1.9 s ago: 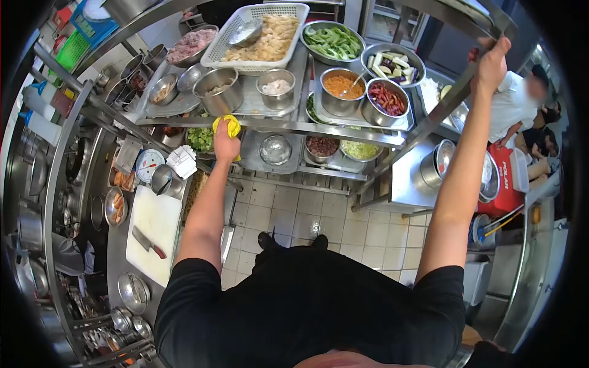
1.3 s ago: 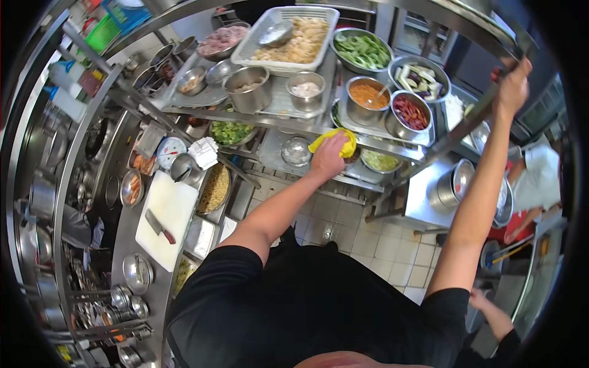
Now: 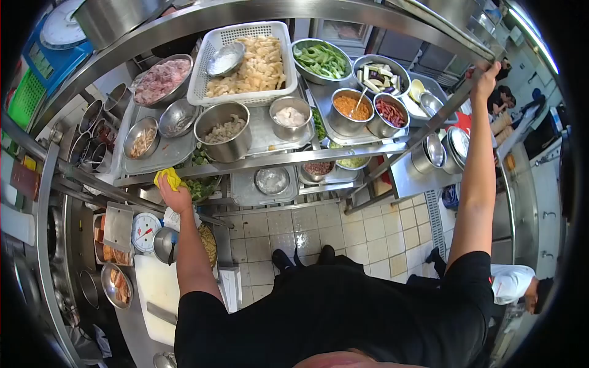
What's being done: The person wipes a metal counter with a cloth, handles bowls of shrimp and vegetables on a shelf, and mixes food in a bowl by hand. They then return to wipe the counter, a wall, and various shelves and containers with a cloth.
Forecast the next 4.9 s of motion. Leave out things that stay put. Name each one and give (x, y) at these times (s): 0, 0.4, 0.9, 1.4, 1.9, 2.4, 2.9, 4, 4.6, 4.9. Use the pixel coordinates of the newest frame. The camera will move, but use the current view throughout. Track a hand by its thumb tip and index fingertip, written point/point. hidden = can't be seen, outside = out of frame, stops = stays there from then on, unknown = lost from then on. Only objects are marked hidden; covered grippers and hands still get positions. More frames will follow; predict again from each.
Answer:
yellow cleaning cloth: (168, 178) (207, 172) (310, 160) (386, 170) (261, 354) outside outside stops
left hand: (176, 187)/(165, 173) (220, 185)/(209, 167) (327, 175)/(326, 156) (389, 172)/(387, 155) (257, 360)/(253, 359) outside outside unknown
right hand: (496, 63)/(477, 61) (497, 63)/(476, 64) (500, 66)/(481, 67) (501, 67)/(483, 64) (476, 51)/(464, 43) (365, 190)/(363, 170) (327, 295)/(324, 291) (261, 343)/(262, 341) (270, 359)/(270, 355) (271, 358)/(271, 355)

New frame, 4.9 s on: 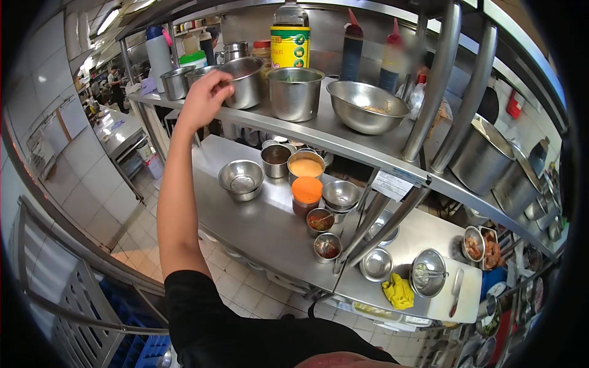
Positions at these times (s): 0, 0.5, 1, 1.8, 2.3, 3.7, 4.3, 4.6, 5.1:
yellow cleaning cloth: (399, 292) (399, 292) (399, 292) (399, 292) (389, 295) (430, 357) hidden hidden hidden
steel canister of red pieces: (200, 76) (201, 68) (208, 85) (208, 85) (208, 85) hidden hidden hidden hidden
left hand: (228, 89)/(228, 79) (200, 93)/(197, 87) (197, 77)/(189, 67) (313, 250)/(309, 254) (327, 308)/(326, 308) (446, 350)/(443, 358) unknown
right hand: (366, 351)/(368, 352) (365, 348)/(365, 348) (370, 342)/(367, 345) (381, 327)/(385, 324) (375, 303)/(385, 293) outside unknown

